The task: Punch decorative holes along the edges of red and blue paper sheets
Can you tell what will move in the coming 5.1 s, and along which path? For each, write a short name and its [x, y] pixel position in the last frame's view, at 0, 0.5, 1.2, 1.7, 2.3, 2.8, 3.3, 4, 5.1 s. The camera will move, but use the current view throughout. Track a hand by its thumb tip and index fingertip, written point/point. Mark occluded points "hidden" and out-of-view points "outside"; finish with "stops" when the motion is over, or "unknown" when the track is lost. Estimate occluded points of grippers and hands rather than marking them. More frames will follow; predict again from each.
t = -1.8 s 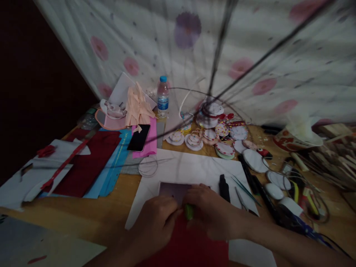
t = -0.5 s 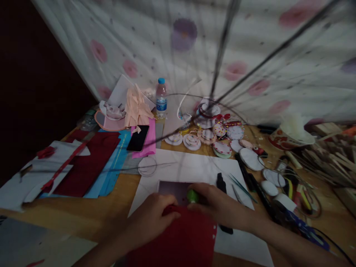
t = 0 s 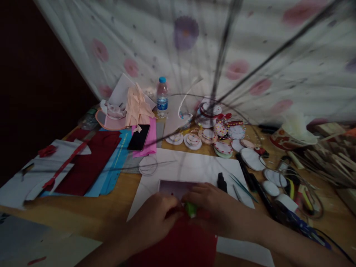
small green hole punch: [190, 209] [189, 209] [187, 208] [191, 205] [193, 200] [191, 204] [190, 206] [191, 208] hidden
left hand: [179, 213]/[183, 221] [179, 208]/[185, 214] [189, 222]/[197, 191] [185, 219]/[180, 209] [176, 207]/[170, 224] [177, 206]/[173, 222] [179, 210]/[176, 225] unknown
right hand: [193, 220]/[187, 213] [194, 219]/[189, 216] [191, 218]/[181, 206] [190, 219]/[190, 209] [193, 213]/[191, 203] [194, 217]/[191, 211] [194, 222]/[182, 201] [197, 221]/[187, 212] [196, 221]/[187, 204]

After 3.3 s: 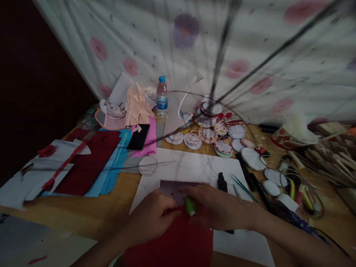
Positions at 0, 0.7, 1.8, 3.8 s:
red paper sheet with punched edges: [174, 242] hidden [182, 248] [176, 225]
small green hole punch: [190, 206] [191, 209] hidden [219, 187]
shallow white box: [181, 190] [181, 190] [181, 190] [185, 184]
right hand: [194, 222]/[182, 201] [197, 221]/[187, 212] [196, 221]/[187, 205] [221, 190]/[214, 179]

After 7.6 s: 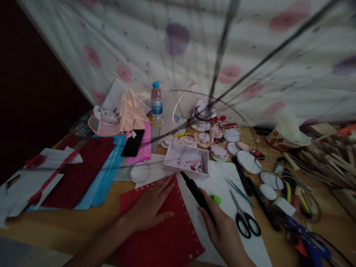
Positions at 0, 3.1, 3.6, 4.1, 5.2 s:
red paper sheet with punched edges: [159, 228] [158, 233] [162, 242] hidden [173, 249]
black utility knife: [198, 196] hidden [238, 213] [230, 207] [230, 207]
black-handled scissors: [244, 219] [244, 219] [252, 222] [246, 199] [246, 199]
left hand: [173, 213]/[177, 184] [171, 205]/[176, 182] [163, 203]/[165, 179] unknown

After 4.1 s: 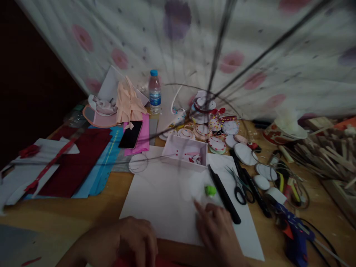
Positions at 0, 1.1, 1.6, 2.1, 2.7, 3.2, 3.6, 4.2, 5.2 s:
red paper sheet with punched edges: hidden [168, 234] [161, 227] [161, 222] [157, 220] [155, 220] [160, 221] [160, 222] [157, 223]
black utility knife: [225, 196] [225, 196] [225, 196] [219, 188] [259, 211] [205, 204] [190, 199] [188, 201] [203, 235]
right hand: [205, 218]/[197, 201] [183, 201]/[190, 208] [195, 198]/[195, 202] [219, 195]/[219, 183] [255, 215]/[246, 206] [192, 194]/[194, 187] [183, 190]/[176, 178] [183, 191]/[176, 180] [203, 229]/[190, 215]

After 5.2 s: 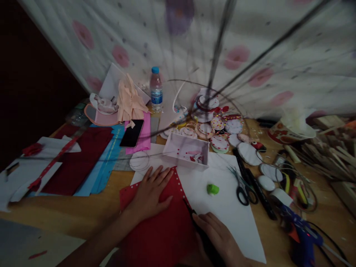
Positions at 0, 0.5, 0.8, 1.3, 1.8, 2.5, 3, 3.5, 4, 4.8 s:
red paper sheet with punched edges: [157, 222] [158, 223] [160, 221] [159, 230] [154, 222] [163, 215] [163, 214] [159, 209] [159, 208] [156, 209]
black utility knife: [205, 237] [212, 232] [216, 229] [223, 225] [225, 206] stops
left hand: [170, 195]/[175, 172] [170, 195]/[174, 172] [170, 195]/[173, 172] [163, 186]/[167, 175] [168, 189]/[166, 166] [181, 220]/[176, 182] [182, 222]/[176, 182] [185, 211]/[179, 178] stops

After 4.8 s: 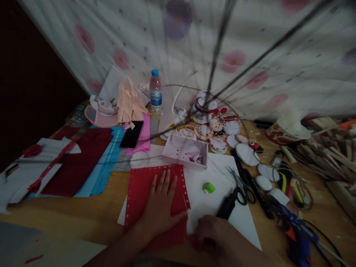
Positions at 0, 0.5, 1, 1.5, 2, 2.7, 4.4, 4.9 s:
red paper sheet with punched edges: [156, 209] [152, 221] [150, 221] [148, 224] [147, 229] [148, 233] [144, 213] [151, 217]
narrow punched red paper strip: [187, 202] [186, 216] [182, 197] [182, 200] [181, 206] [189, 212] [160, 209] hidden
left hand: [188, 211]/[177, 177] [178, 214]/[174, 189] [175, 215]/[176, 184] [171, 196]/[169, 176] [175, 189]/[175, 190] [179, 195]/[183, 201] [161, 183]/[171, 202] unknown
right hand: [208, 246]/[206, 254] [198, 208]/[193, 205] [185, 202]/[186, 205] [185, 206]/[183, 208] [186, 219]/[183, 224] [187, 197]/[185, 201] [171, 236]/[162, 199] [208, 222]/[195, 206]

